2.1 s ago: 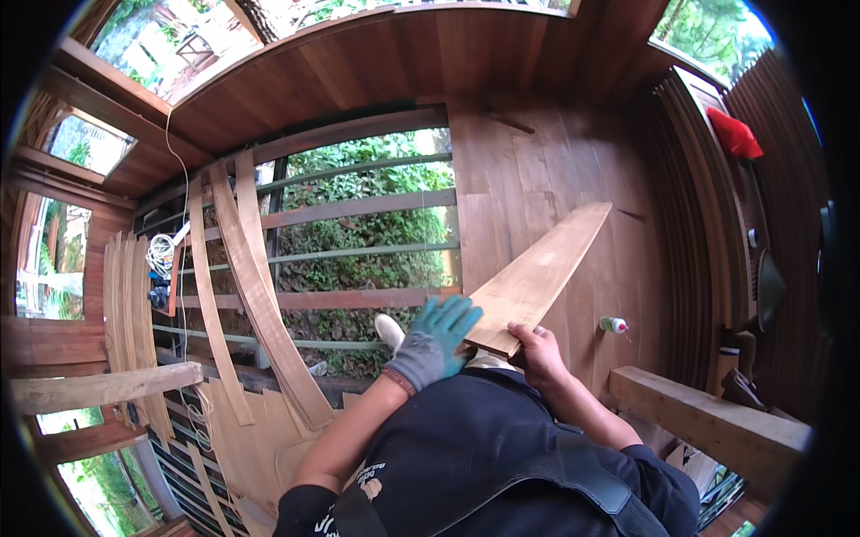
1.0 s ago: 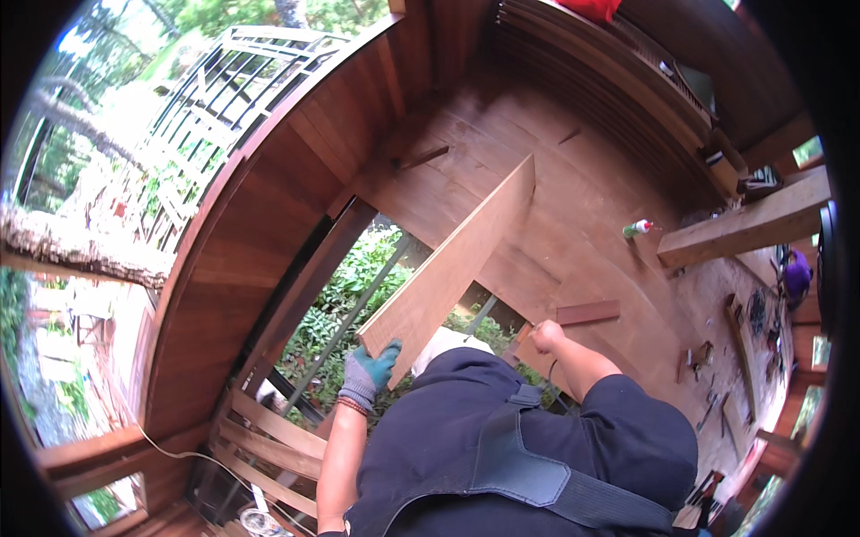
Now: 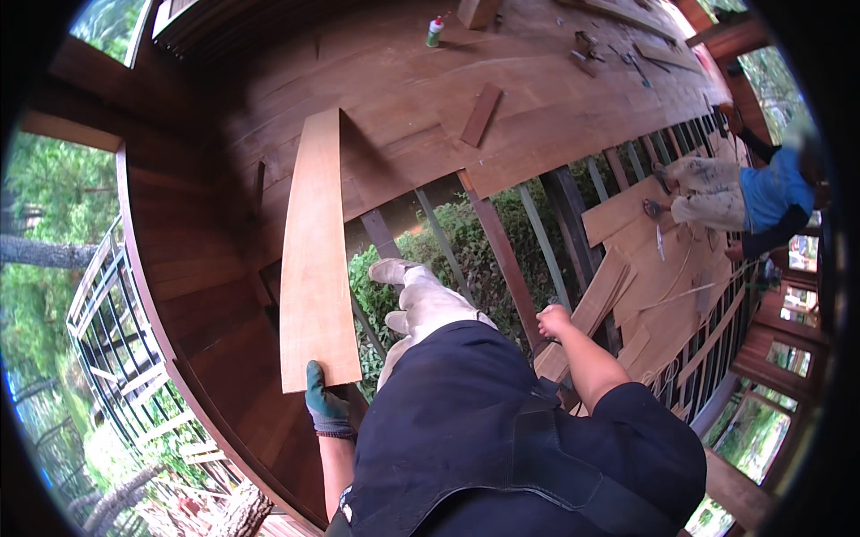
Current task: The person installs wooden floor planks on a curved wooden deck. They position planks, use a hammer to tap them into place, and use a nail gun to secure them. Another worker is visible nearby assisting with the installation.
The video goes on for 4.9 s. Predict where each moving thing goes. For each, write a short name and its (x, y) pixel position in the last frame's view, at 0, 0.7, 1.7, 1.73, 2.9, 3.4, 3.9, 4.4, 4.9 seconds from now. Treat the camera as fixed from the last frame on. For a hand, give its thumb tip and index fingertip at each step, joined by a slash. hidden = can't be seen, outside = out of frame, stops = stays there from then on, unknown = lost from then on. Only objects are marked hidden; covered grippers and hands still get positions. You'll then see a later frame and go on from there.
light brown wooden floor plank: (316, 242) (317, 256) (366, 260) (378, 261) (496, 54) (497, 54) (509, 94) (528, 91) (523, 68)
left hand: (311, 363)/(319, 352) (326, 347)/(343, 333) (415, 342)/(409, 338) (435, 340)/(423, 333) (436, 311)/(439, 310) (430, 302)/(435, 306) (433, 295)/(438, 299) (428, 331)/(433, 331) (419, 332)/(428, 338)
right hand: (536, 315)/(537, 320) (400, 296)/(385, 256) (440, 293)/(436, 270) (447, 293)/(444, 268) (532, 61)/(533, 45) (536, 71)/(536, 54) (547, 133)/(546, 118) (564, 122)/(566, 102) (552, 94)/(551, 77)

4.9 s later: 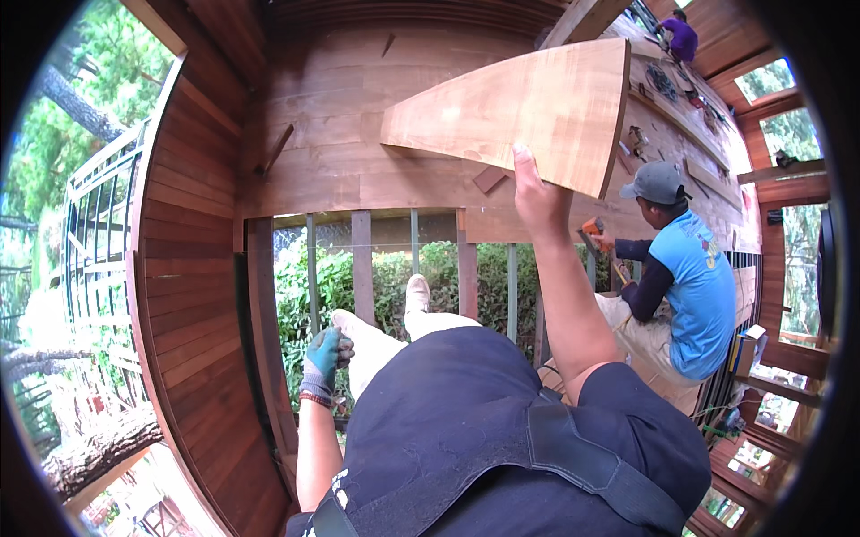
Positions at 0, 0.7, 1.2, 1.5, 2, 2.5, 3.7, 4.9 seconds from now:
light brown wooden floor plank: (500, 113) (471, 189) (414, 292) (388, 302) (367, 318) (381, 303) (351, 274) (360, 266)
left hand: (335, 327)/(341, 336) (389, 257)/(412, 263) (354, 304)/(362, 302) (339, 311)/(347, 310) (337, 327)/(348, 327) (338, 314)/(346, 315) (318, 287)/(328, 279) (306, 278)/(314, 269)
right hand: (521, 146)/(526, 130) (625, 222)/(621, 205) (549, 324)/(551, 303) (519, 342)/(517, 326) (491, 362)/(487, 353) (483, 325)/(482, 325) (477, 280)/(474, 279) (455, 277)/(450, 277)

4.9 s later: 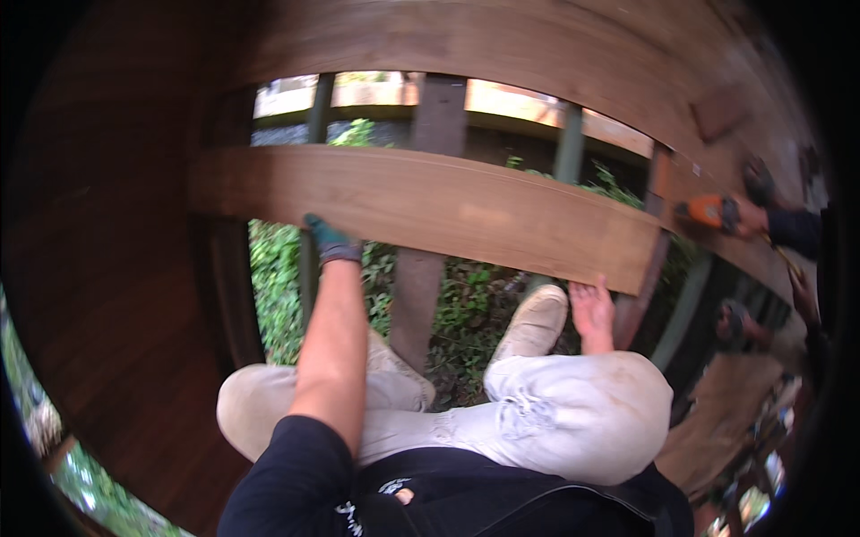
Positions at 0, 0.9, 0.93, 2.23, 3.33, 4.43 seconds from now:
light brown wooden floor plank: (419, 201) (481, 147) (483, 143) (487, 140) (492, 136) (427, 135)
left hand: (306, 211)/(329, 191) (329, 161)/(342, 152) (331, 158)/(343, 150) (339, 148)/(344, 144) (327, 139)/(341, 135) (368, 144)/(372, 150)
right hand: (603, 273)/(589, 266) (606, 217)/(596, 206) (606, 215)/(596, 204) (613, 204)/(604, 195) (601, 195)/(593, 192) (623, 207)/(613, 202)

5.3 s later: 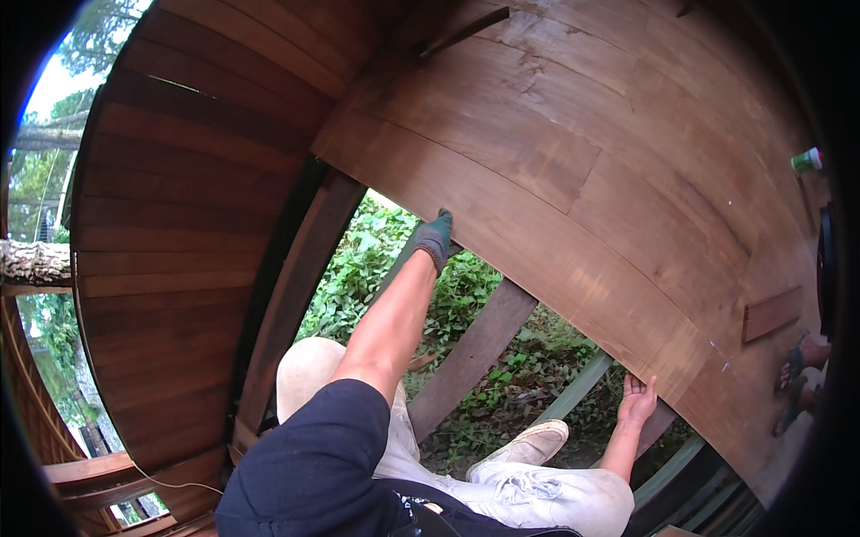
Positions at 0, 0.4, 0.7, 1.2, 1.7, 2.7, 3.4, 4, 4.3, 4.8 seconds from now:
light brown wooden floor plank: (517, 239) (523, 243) (499, 237) (481, 234) (463, 201) (481, 230) (498, 267) (540, 269) (548, 272) (555, 252)
left hand: (447, 206)/(449, 212) (452, 209)/(455, 231) (402, 194)/(407, 213) (408, 194)/(412, 200) (415, 187)/(417, 203) (374, 180)/(381, 184) (371, 176)/(372, 190) (508, 221)/(486, 191) (494, 206)/(470, 180) (496, 232)/(488, 208)
right hand: (658, 376)/(650, 369) (630, 305)/(638, 304) (615, 176)/(635, 159) (617, 188)/(642, 164) (625, 187)/(647, 166) (619, 191)/(642, 164) (613, 190)/(638, 164) (601, 180)/(629, 158) (566, 318)/(576, 302) (587, 380)/(583, 380)

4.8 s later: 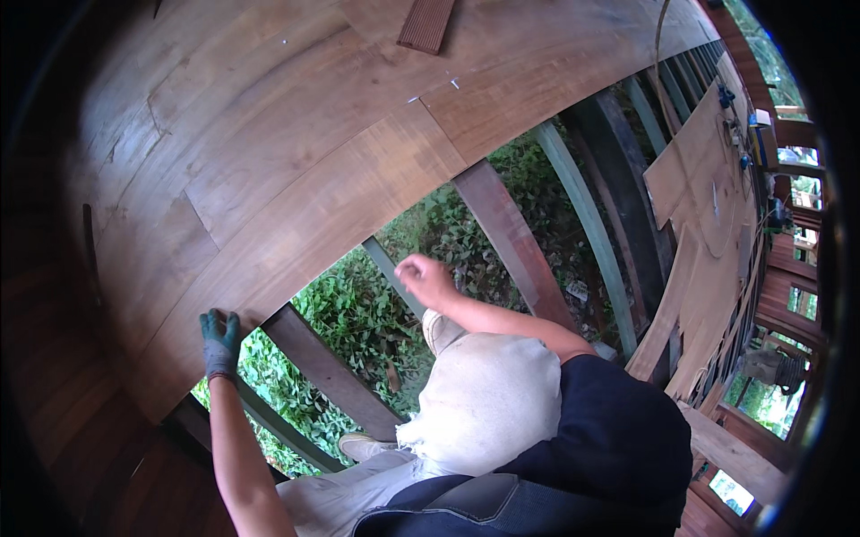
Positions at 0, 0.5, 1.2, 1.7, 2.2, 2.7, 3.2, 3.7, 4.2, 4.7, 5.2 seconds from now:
light brown wooden floor plank: (285, 248) (281, 249) (279, 261) (251, 277) stops
left hand: (234, 317)/(218, 313) (255, 321)/(219, 312) (262, 324)/(227, 314) (268, 314)/(231, 302) (263, 353)/(249, 335) (257, 393)/(256, 389) (268, 406)/(271, 414) (259, 402)/(261, 410) (251, 396)/(257, 403) (262, 405)/(259, 400) (260, 416)/(264, 408)
right hand: (400, 266)/(402, 268) (431, 178)/(427, 183) (434, 171)/(432, 173) (416, 215)/(425, 213) (400, 259)/(407, 241) (403, 250)/(407, 236) (399, 257)/(407, 237) (393, 267)/(407, 241) stops

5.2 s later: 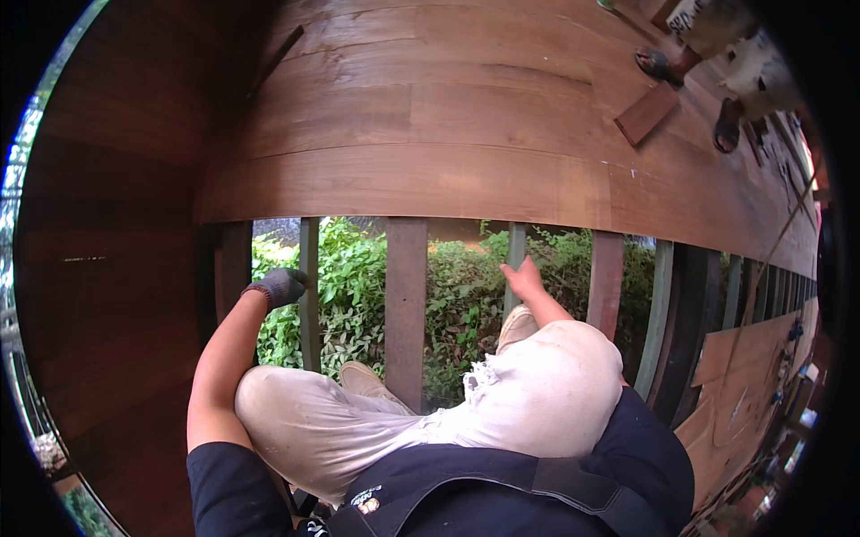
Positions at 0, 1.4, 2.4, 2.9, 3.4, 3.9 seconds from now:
left hand: (303, 286)/(310, 284) (365, 211)/(368, 185) (415, 201)/(374, 176) (400, 197)/(378, 181) (304, 202)/(298, 205) (277, 206)/(276, 213)
right hand: (505, 265)/(523, 258) (516, 268)/(523, 261) (509, 283)/(515, 276) (509, 276)/(518, 271) (526, 241)/(532, 217) (463, 225)/(464, 202)

